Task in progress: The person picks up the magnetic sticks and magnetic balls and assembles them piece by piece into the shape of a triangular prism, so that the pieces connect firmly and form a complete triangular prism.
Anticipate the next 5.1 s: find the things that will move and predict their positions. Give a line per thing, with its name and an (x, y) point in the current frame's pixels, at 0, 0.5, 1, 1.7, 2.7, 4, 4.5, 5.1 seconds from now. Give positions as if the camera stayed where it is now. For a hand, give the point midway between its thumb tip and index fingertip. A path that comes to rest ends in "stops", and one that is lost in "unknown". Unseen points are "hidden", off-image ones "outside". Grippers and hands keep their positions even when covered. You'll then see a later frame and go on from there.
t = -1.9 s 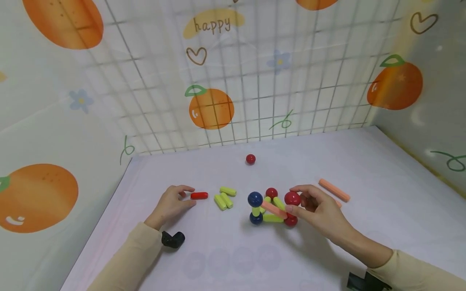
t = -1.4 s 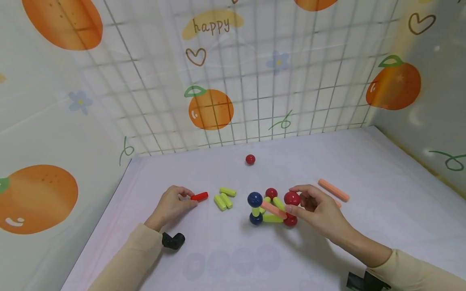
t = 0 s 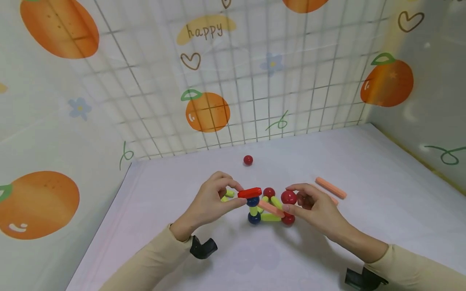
short red magnetic stick: (250, 193) (269, 197) (271, 199) (271, 199) (271, 199) (270, 199) (262, 198) (251, 188)
magnetic stick-and-ball frame: (271, 209) (270, 209) (271, 209) (271, 209) (271, 210) (270, 208) (264, 207) (258, 203)
left hand: (243, 197) (261, 201) (264, 202) (264, 202) (263, 201) (259, 201) (248, 192) (241, 176)
right hand: (283, 198) (284, 195) (285, 195) (285, 195) (285, 195) (286, 196) (280, 204) (259, 217)

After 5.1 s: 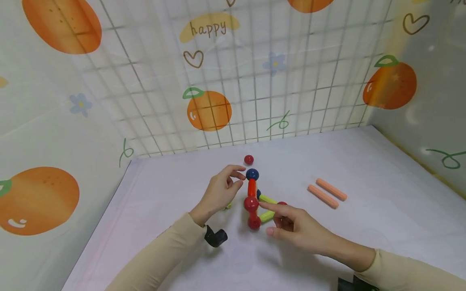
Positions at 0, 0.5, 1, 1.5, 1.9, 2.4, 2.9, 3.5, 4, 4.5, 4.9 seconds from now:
short red magnetic stick: (252, 188) (254, 186) (254, 186) (251, 184) (247, 183) (245, 182) (244, 182) (244, 182) (245, 182) (249, 186) (250, 187)
magnetic stick-and-ball frame: (258, 203) (260, 202) (260, 202) (256, 200) (252, 199) (249, 199) (248, 199) (248, 199) (249, 199) (256, 201) (256, 201)
short lime-green magnetic stick: hidden hidden (218, 203) (219, 209) (215, 216) (216, 223) (244, 221) (326, 203) stops
left hand: (242, 175) (237, 177) (213, 199) (214, 210) (208, 218) (207, 225) (237, 226) (237, 211) (230, 193) (239, 201) (240, 203)
right hand: (260, 217) (269, 202) (280, 207) (277, 217) (273, 218) (267, 224) (255, 174) (289, 167) (329, 206) stops

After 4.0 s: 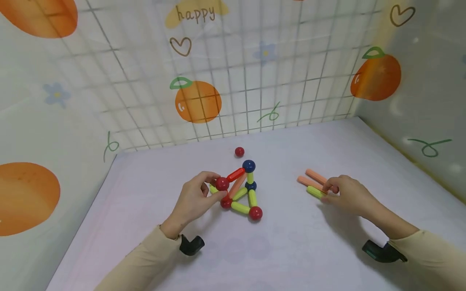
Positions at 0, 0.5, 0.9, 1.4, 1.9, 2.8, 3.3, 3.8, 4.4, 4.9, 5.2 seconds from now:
short lime-green magnetic stick: (315, 192) (317, 194) (315, 193) (294, 187) (279, 190) (262, 199) (265, 195) (270, 192) (271, 196) stops
left hand: (222, 186) (230, 194) stops
right hand: (319, 196) (321, 200) (318, 199) (297, 192) (280, 197) (266, 203) (268, 200) (271, 197) (268, 200) (268, 204) (267, 204)

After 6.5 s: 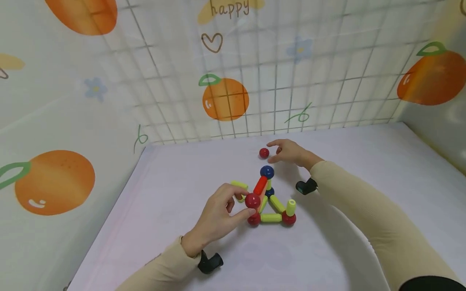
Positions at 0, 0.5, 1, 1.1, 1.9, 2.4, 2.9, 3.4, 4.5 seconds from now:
short red magnetic stick: (260, 186) (258, 185) (259, 186) (260, 186) (261, 185) (262, 185) (266, 179) (267, 168) (266, 167)
magnetic stick-and-ball frame: (267, 201) (264, 200) (265, 201) (266, 201) (267, 201) (268, 201) (271, 195) (273, 183) (273, 183)
short lime-green magnetic stick: (291, 208) (291, 208) (291, 208) (291, 208) (291, 208) (291, 208) (294, 202) (294, 189) (293, 187)
red magnetic ball: (264, 153) (262, 152) (270, 151) (275, 149) (295, 195) (294, 198) (297, 190) (297, 176) (296, 176)
left hand: (250, 203) (248, 202) (250, 203) (250, 203) (251, 203) (253, 203) (257, 195) (260, 183) (258, 182)
right hand: (266, 154) (262, 154) (270, 154) (273, 154) (292, 199) (291, 202) (293, 193) (294, 179) (367, 198)

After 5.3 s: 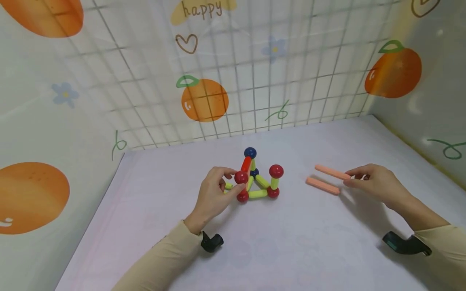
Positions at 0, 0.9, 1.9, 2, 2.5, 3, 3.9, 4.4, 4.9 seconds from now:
long peach magnetic stick: (333, 172) (265, 187) (263, 187) (263, 188) (260, 188) (259, 188) stops
right hand: (340, 179) (276, 194) (272, 195) (273, 195) (272, 194) (270, 191) (269, 191) (269, 191) (273, 176)

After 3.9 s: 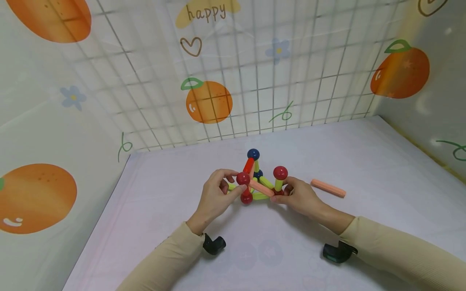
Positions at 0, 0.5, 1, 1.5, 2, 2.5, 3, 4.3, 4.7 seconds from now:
short lime-green magnetic stick: hidden hidden hidden hidden (227, 195) (227, 195) (226, 198) (242, 168) (260, 171)
left hand: (241, 181) (241, 181) (241, 181) (241, 182) (237, 184) (217, 193) (224, 200) (238, 173) (256, 175)
right hand: (273, 193) (273, 192) (277, 177) stops

